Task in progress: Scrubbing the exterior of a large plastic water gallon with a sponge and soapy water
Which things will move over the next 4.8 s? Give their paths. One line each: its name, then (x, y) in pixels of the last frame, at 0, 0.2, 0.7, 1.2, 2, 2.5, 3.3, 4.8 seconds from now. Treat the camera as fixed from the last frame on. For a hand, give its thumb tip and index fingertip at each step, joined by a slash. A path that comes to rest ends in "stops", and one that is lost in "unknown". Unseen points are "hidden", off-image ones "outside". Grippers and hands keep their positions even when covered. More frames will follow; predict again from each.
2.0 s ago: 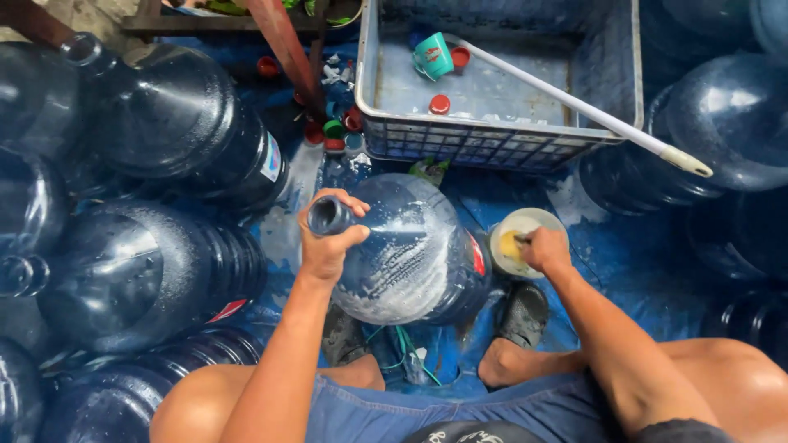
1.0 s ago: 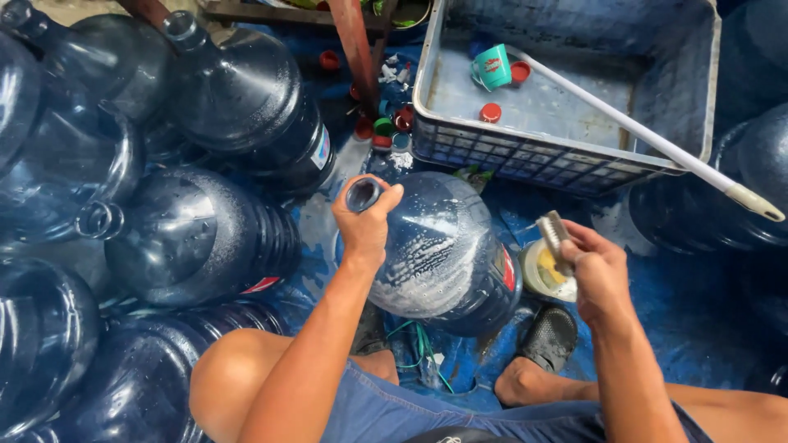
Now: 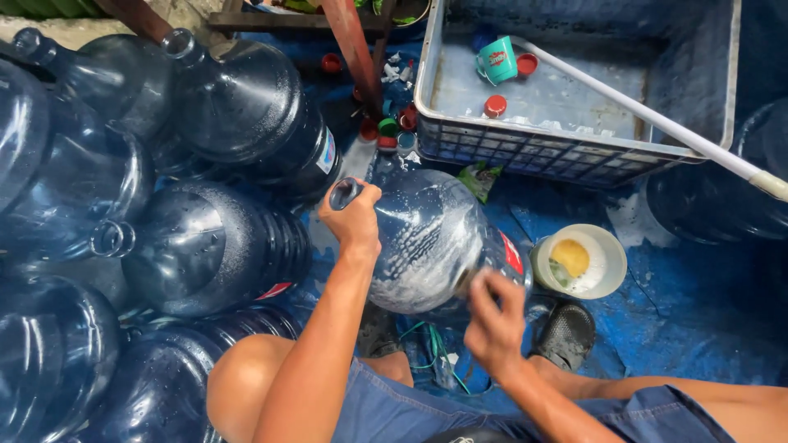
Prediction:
soapy blue water gallon with red label: (431, 246) (432, 245) (432, 250) (428, 266) (441, 268) (441, 274) (437, 270) (440, 261)
small gray scrubbing pad: (469, 281) (469, 262) (447, 290) (476, 242) (454, 241) (444, 196) (439, 203) (506, 249)
left hand: (370, 191)/(364, 187) (372, 190)/(357, 183) (376, 192)/(363, 187) (401, 213)/(390, 200) (414, 221)/(409, 211) (428, 209)/(411, 208) (428, 210)/(408, 207) (405, 209)/(393, 199)
right hand: (476, 304)/(472, 281) (474, 280)/(470, 261) (459, 314)/(441, 289) (495, 273)/(476, 240) (479, 279)/(445, 244) (459, 212)/(442, 187) (449, 228)/(428, 207) (506, 269)/(512, 241)

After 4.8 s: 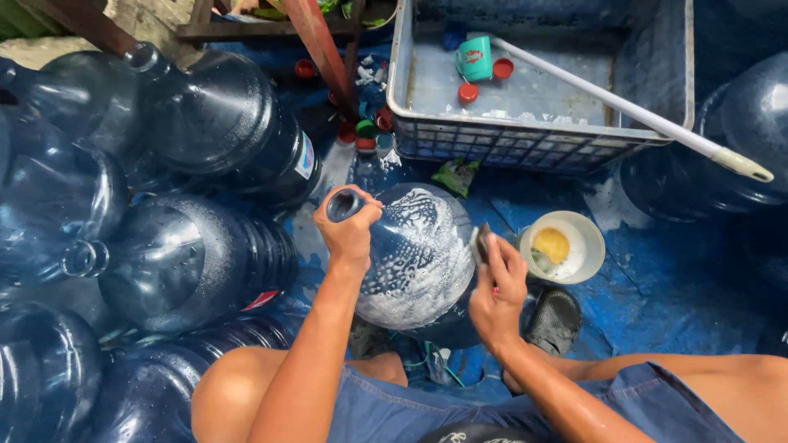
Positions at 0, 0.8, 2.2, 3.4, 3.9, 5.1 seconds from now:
soapy blue water gallon with red label: (419, 261) (419, 266) (420, 265) (416, 269) (412, 269) (407, 273)
small gray scrubbing pad: (481, 244) (436, 262) (482, 243) (550, 250) (469, 212) (427, 249)
left hand: (381, 211)/(369, 203) (384, 219)/(375, 201) (386, 221)/(379, 204) (393, 218)/(365, 182) (398, 199)/(374, 187) (375, 205)/(359, 202)
right hand: (483, 264)/(487, 236) (449, 290)/(437, 257) (486, 266)/(486, 239) (555, 259)/(555, 254) (490, 237)/(477, 205) (447, 284)/(423, 254)

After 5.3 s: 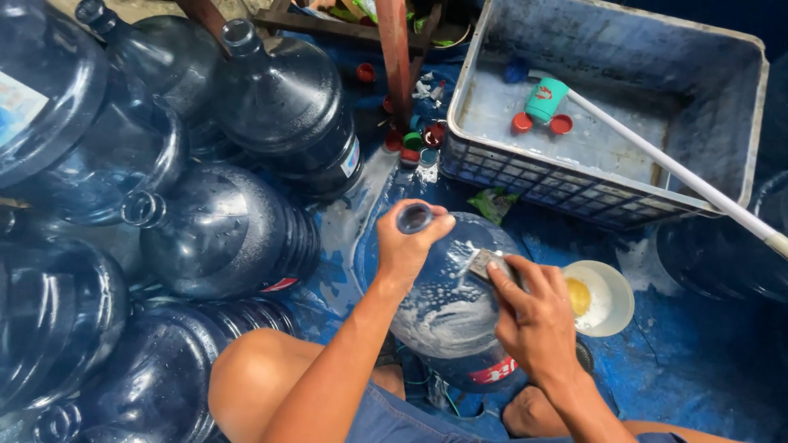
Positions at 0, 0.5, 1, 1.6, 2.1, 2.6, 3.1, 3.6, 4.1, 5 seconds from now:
soapy blue water gallon with red label: (456, 295) (458, 302) (457, 303) (465, 310) (467, 300) (469, 292) (468, 290) (467, 297) (457, 290) (459, 286)
small gray scrubbing pad: (489, 266) (500, 263) (503, 256) (499, 267) (523, 270) (531, 274) (493, 308) (595, 276) (582, 287) (534, 276)
left hand: (448, 223)/(437, 215) (460, 243)/(453, 227) (459, 243)/(452, 224) (464, 243)/(446, 224) (457, 230)/(445, 224) (430, 223)/(425, 214) (439, 225)/(426, 215) (430, 229)/(417, 215) (436, 215)/(406, 204) (429, 208)/(398, 200)
right hand: (503, 298)/(487, 267) (513, 297)/(503, 264) (512, 285)/(503, 252) (509, 293)/(506, 263) (526, 299)/(525, 265) (538, 314)/(534, 274) (509, 352)/(494, 309) (599, 286)/(586, 270) (590, 294)/(593, 287) (543, 283)/(546, 262)

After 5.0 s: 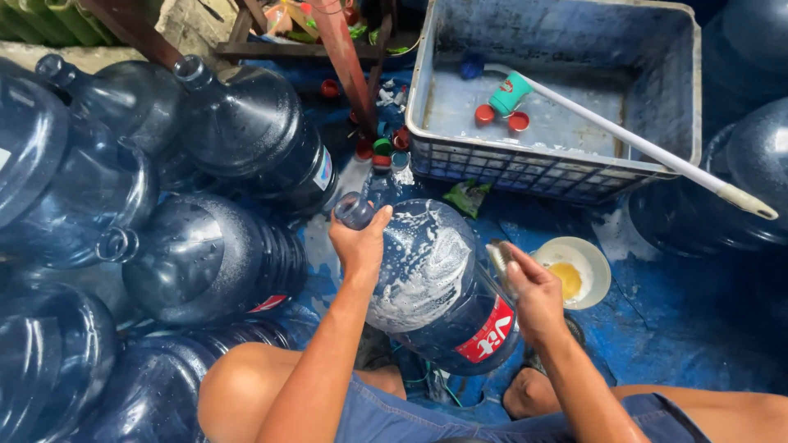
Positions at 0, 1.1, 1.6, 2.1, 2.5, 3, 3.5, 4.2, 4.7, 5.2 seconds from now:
soapy blue water gallon with red label: (430, 279) (416, 283) (416, 277) (417, 280) (419, 287) (423, 290) (415, 289) stops
small gray scrubbing pad: (500, 261) (473, 264) (430, 302) (447, 307) (440, 266) (543, 269) (525, 237) (435, 287) (431, 253) (441, 259)
left hand: (391, 208)/(361, 205) (368, 216)/(355, 210) (363, 216)/(349, 209) (367, 215)/(349, 211) (386, 220)/(375, 216) (400, 230)/(384, 217) (393, 219)/(382, 205) (388, 229)/(380, 221) (397, 232)/(388, 224) (389, 227)/(380, 219)
right hand: (509, 265)/(510, 246) (474, 286)/(475, 261) (436, 325)/(430, 301) (448, 329)/(441, 305) (463, 283)/(427, 260) (546, 275)/(548, 272) (544, 252)/(540, 234) (470, 320)/(436, 288) (446, 292)/(430, 244) (472, 297)/(441, 258)

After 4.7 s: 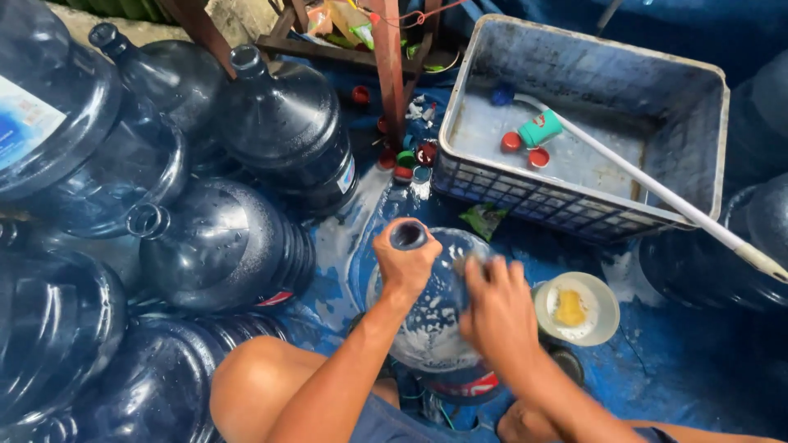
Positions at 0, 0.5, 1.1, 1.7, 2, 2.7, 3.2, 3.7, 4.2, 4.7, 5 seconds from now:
soapy blue water gallon with red label: (443, 308) (444, 304) (446, 296) (450, 301) (452, 302) (450, 302) (451, 294) (451, 304) stops
small gray scrubbing pad: (465, 266) (476, 273) (470, 302) (502, 268) (489, 263) (514, 285) (488, 316) (497, 277) (487, 262) (477, 265) (473, 271)
left hand: (433, 241)/(425, 232) (425, 235)/(417, 227) (414, 226)/(408, 220) (427, 237)/(417, 223) (429, 233)/(423, 217) (421, 235)/(415, 219) (412, 224)/(406, 209) (429, 243)/(421, 223) (437, 233)/(420, 216) (431, 237)/(420, 217) (438, 226)/(405, 207)
right hand: (475, 307)/(466, 257) (502, 315)/(478, 272) (489, 342)/(474, 300) (514, 300)/(506, 269) (503, 306)/(494, 261) (511, 312)/(521, 281) (485, 346)/(490, 319) (522, 320)/(497, 276) (506, 287)/(487, 258) (497, 295)/(478, 264) (485, 300)/(475, 270)

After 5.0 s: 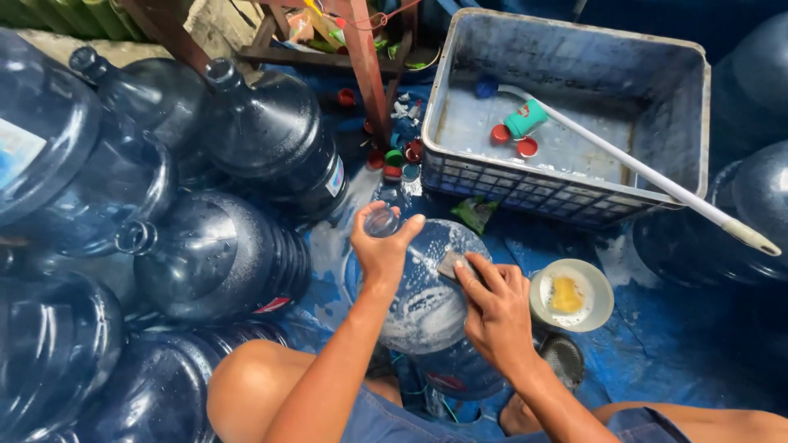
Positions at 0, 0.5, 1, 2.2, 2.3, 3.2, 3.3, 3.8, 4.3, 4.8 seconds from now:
small gray scrubbing pad: (453, 265) (477, 260) (448, 268) (455, 319) (487, 289) (438, 279) (431, 303) (461, 278) (436, 311) (469, 299)
left hand: (418, 223)/(385, 206) (409, 230)/(400, 220) (412, 236)/(402, 221) (393, 224)/(387, 216) (393, 225)/(385, 217) (403, 230)/(398, 223) (404, 235)/(399, 222) (422, 232)/(398, 210) (409, 238)/(401, 225) (397, 236)/(392, 225)
right hand: (467, 293)/(454, 264) (491, 290)/(481, 258) (471, 293)/(446, 268) (467, 354)/(454, 320) (492, 314)/(492, 286) (468, 323)/(442, 284) (458, 338)/(438, 305) (483, 322)/(463, 281) (475, 363)/(441, 314) (493, 343)/(475, 299)

